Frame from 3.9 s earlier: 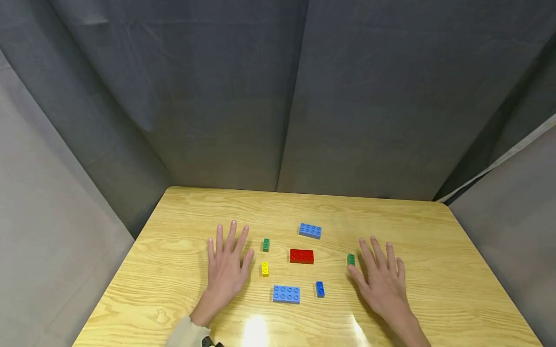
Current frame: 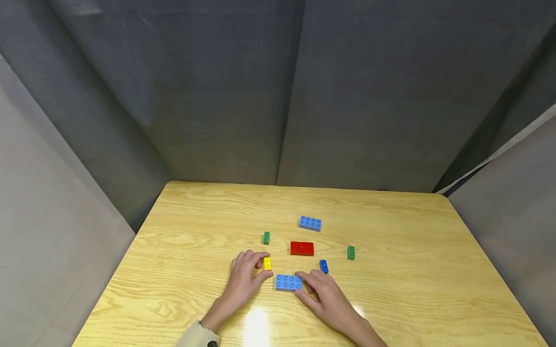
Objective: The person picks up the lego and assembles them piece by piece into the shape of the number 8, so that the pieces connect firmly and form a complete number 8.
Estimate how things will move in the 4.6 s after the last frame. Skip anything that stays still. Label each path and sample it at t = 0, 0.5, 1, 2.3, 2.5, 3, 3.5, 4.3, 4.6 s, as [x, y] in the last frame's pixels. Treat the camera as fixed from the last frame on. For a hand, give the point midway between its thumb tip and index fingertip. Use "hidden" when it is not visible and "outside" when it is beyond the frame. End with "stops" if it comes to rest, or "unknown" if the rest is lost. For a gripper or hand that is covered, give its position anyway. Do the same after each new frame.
small yellow lego brick: [268, 263] [268, 264] [270, 265] [276, 268] [277, 269] [279, 270] stops
left hand: [280, 262] [279, 264] [282, 265] [288, 268] [289, 268] [291, 270] stops

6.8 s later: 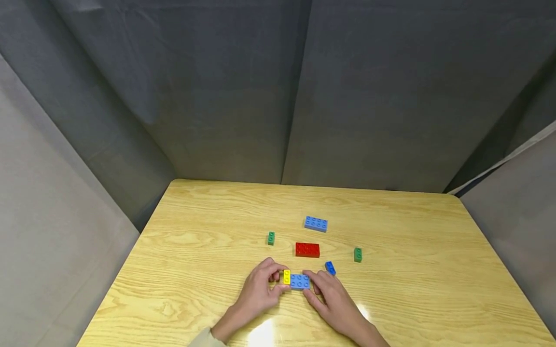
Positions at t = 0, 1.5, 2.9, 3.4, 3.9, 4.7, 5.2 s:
right hand: [310, 279] [309, 278] [313, 277] [320, 274] [332, 269] [336, 265] [332, 268]

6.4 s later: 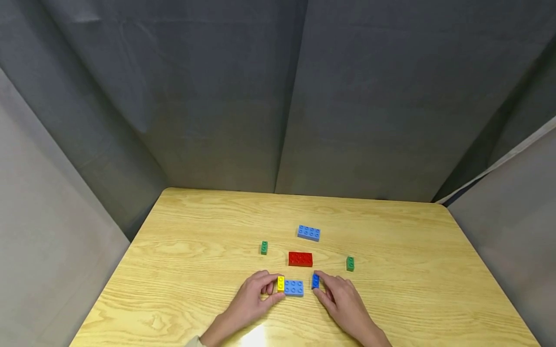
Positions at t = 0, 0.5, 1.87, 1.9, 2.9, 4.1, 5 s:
small dark blue lego brick: [315, 281] [312, 281] [305, 286] stops
right hand: [320, 277] [317, 277] [310, 281] stops

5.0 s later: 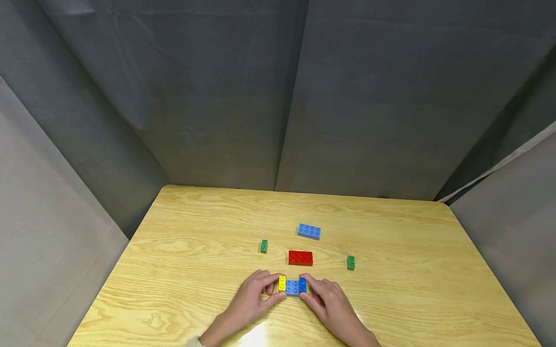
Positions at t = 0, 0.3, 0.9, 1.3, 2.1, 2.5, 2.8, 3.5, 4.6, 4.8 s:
left hand: [292, 282] [292, 282] [293, 283] [293, 282] [295, 280] [294, 280] [293, 277] [290, 262] [300, 255] [301, 255]

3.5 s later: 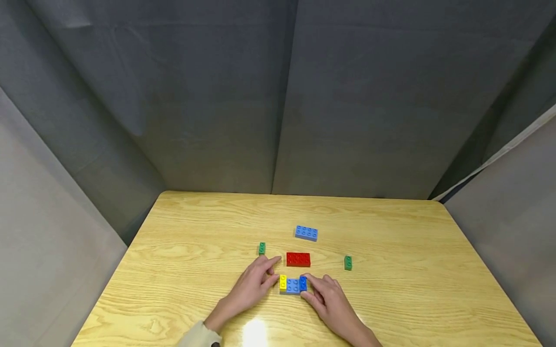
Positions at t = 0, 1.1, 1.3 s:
left hand: [288, 264] [298, 256] [299, 256]

